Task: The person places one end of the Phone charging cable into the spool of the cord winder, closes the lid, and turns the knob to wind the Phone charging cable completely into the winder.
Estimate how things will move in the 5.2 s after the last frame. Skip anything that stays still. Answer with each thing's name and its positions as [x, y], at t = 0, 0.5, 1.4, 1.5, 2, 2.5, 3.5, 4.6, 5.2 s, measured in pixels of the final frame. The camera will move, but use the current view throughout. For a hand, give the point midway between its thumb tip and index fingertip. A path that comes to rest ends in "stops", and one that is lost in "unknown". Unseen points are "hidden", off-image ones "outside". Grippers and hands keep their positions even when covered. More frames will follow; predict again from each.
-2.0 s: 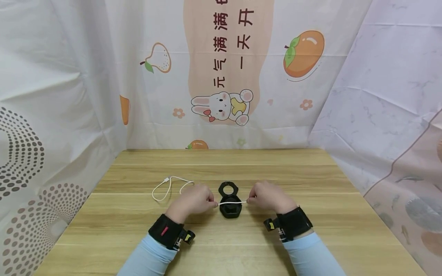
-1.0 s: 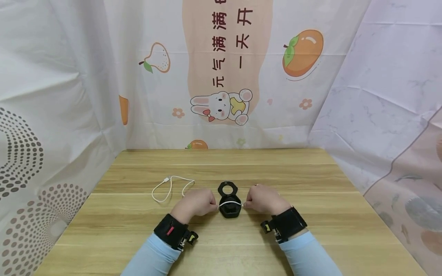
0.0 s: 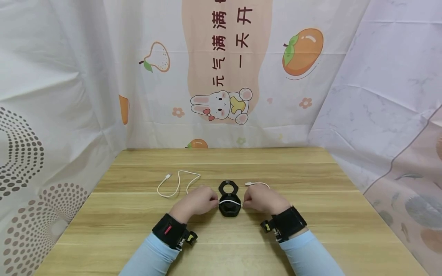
white charging cable: [221, 202] [221, 202] [226, 201] [226, 201] [226, 201] [227, 202] [230, 201] [230, 202] [225, 203]

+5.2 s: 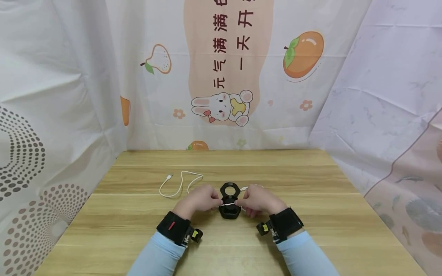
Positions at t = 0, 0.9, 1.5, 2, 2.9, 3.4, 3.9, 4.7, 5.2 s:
white charging cable: [225, 205] [221, 204] [220, 205] [221, 205] [210, 209] stops
left hand: [223, 207] [221, 209] [219, 210] [219, 211] [221, 192] [221, 177] [223, 180] stops
right hand: [245, 209] [248, 209] [248, 212] [250, 212] [247, 198] [243, 202] [239, 210] stops

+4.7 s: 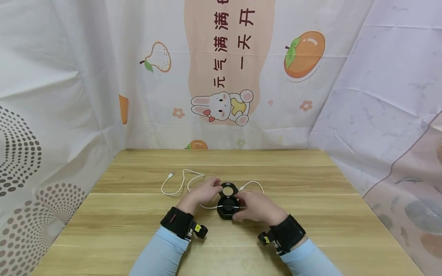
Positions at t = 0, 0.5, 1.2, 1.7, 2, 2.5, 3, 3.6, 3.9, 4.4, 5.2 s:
left hand: [225, 185] [223, 183] [223, 181] [224, 183] [224, 186] [225, 195] [226, 201] [227, 208] [228, 211] [228, 212] [229, 197]

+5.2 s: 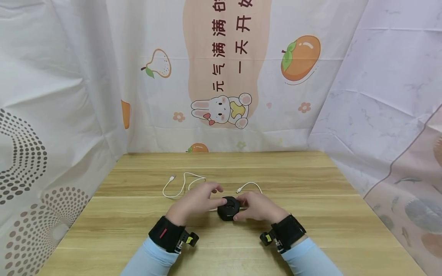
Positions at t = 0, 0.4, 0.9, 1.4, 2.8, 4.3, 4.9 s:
left hand: [229, 199] [230, 203] [230, 212] [230, 213] [230, 213] [236, 206] [235, 212]

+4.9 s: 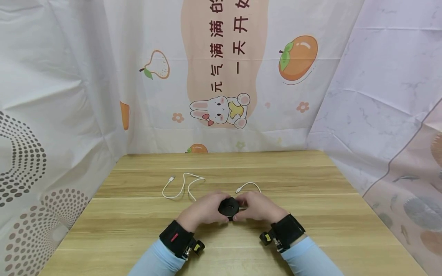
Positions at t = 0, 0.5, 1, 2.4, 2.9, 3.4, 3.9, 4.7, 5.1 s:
white charging cable: [189, 189] [189, 189] [188, 190] [236, 180] [235, 187] [233, 181] [233, 178] [227, 167] [227, 165]
black cord winder: [229, 208] [229, 208] [228, 206] [220, 184] [220, 189] [215, 185] [212, 182] [202, 174] [204, 174]
left hand: [234, 212] [235, 213] [235, 209] [224, 185] [229, 190] [224, 184] [221, 180] [207, 170] [209, 171]
right hand: [236, 215] [236, 215] [238, 208] [240, 182] [236, 189] [242, 186] [246, 183] [261, 175] [259, 177]

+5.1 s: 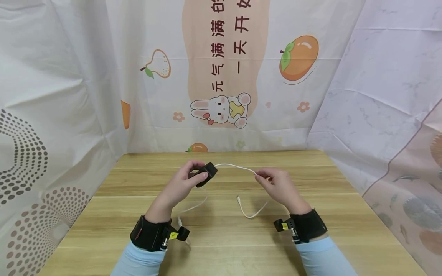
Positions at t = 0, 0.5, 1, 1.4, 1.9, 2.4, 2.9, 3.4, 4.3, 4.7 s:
white charging cable: [228, 164] [226, 170] [229, 172] [234, 180] [234, 177] [224, 158] [226, 157] [226, 158] [221, 185] [224, 178]
black cord winder: [205, 173] [211, 179] [215, 181] [219, 185] [218, 185] [211, 173] [214, 173] [215, 173] [209, 169] [205, 167]
left hand: [209, 171] [215, 179] [217, 182] [222, 185] [222, 184] [212, 173] [216, 173] [216, 172] [210, 170] [206, 168]
right hand: [260, 177] [256, 176] [248, 178] [240, 184] [244, 182] [248, 178] [238, 183] [223, 191] [230, 191] [241, 182]

